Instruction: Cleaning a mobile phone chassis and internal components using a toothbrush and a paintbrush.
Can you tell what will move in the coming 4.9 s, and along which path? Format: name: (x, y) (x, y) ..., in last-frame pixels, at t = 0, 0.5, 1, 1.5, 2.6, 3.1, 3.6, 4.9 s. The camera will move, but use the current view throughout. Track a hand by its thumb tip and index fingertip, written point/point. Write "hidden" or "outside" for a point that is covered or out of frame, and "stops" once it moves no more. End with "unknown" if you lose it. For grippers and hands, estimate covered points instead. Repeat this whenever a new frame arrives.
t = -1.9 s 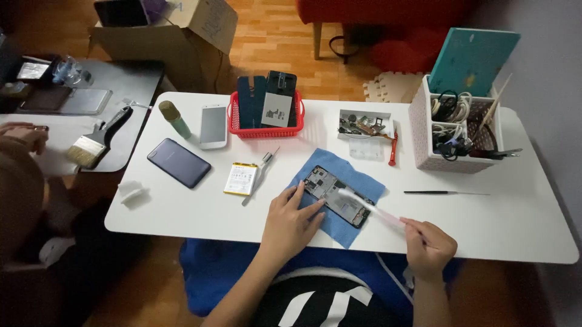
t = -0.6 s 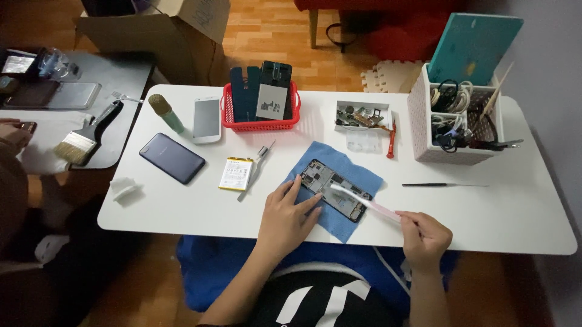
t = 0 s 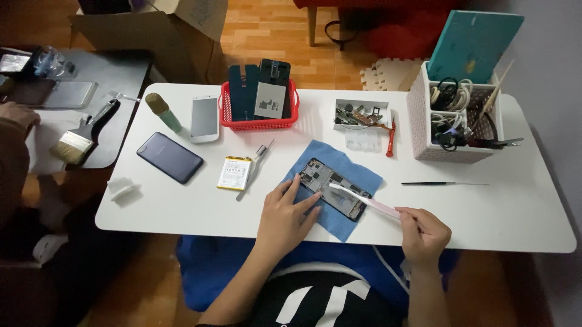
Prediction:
pink and white toothbrush: (369, 202) (370, 206) (368, 210) (372, 213) (378, 203) (378, 202) stops
right hand: (407, 211)/(397, 208) (407, 215)/(397, 213) (407, 218)/(397, 217) (413, 222)/(404, 220) (397, 217)/(403, 214) stops

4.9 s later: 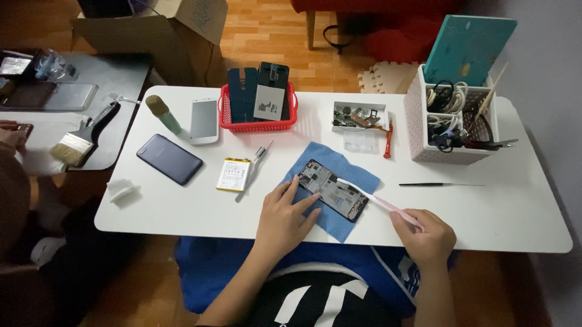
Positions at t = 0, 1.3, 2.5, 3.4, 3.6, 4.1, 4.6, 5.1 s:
pink and white toothbrush: (377, 200) (379, 201) (380, 203) (379, 202) (376, 210) (375, 206) (356, 202) (338, 194)
right hand: (395, 214)/(403, 212) (397, 213)/(404, 213) (406, 214)/(404, 221) (402, 215)/(403, 218) (399, 219)/(399, 220) (398, 215)/(400, 218) (375, 214)/(382, 225) (351, 205)/(361, 215)

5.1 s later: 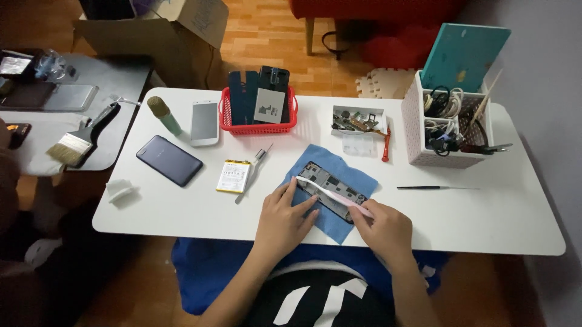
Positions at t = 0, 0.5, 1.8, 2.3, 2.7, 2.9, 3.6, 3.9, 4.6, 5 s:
pink and white toothbrush: (336, 196) (342, 189) (339, 195) (338, 194) (339, 195) (339, 194) (344, 194) (345, 194) (343, 195) (348, 190)
right hand: (349, 207)/(359, 217) (356, 204)/(365, 216) (353, 207)/(361, 220) (354, 207)/(362, 221) (352, 207)/(362, 220) (353, 207)/(362, 218) (358, 206)/(365, 217) (360, 204)/(366, 216) (359, 205)/(366, 216) (366, 202)/(368, 213)

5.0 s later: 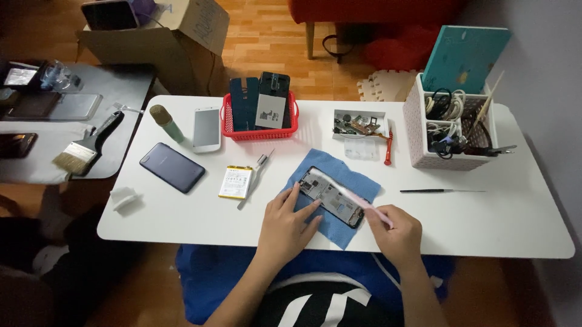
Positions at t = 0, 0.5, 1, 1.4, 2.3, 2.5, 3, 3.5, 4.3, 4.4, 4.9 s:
right hand: (369, 206)/(370, 217) (365, 208)/(362, 218) (364, 209)/(361, 214) (370, 212)/(364, 214) (367, 206)/(364, 209) (368, 205)/(364, 206) (374, 203)/(371, 201) (371, 203)/(368, 202) (370, 203)/(365, 202) stops

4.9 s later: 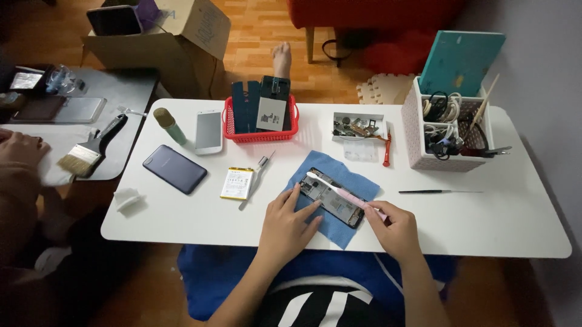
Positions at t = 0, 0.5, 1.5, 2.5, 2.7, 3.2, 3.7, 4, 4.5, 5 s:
pink and white toothbrush: (345, 193) (345, 193) (349, 193) (342, 202) (350, 195) (350, 195) (344, 210) (347, 205) (355, 196) (355, 196)
right hand: (366, 205)/(362, 206) (368, 205)/(364, 205) (371, 204)/(368, 205) (363, 215)/(361, 213) (370, 208)/(366, 208) (372, 207)/(369, 206) (366, 220)/(361, 219) (370, 214)/(365, 216) (380, 206)/(373, 209) (379, 206)/(372, 208)

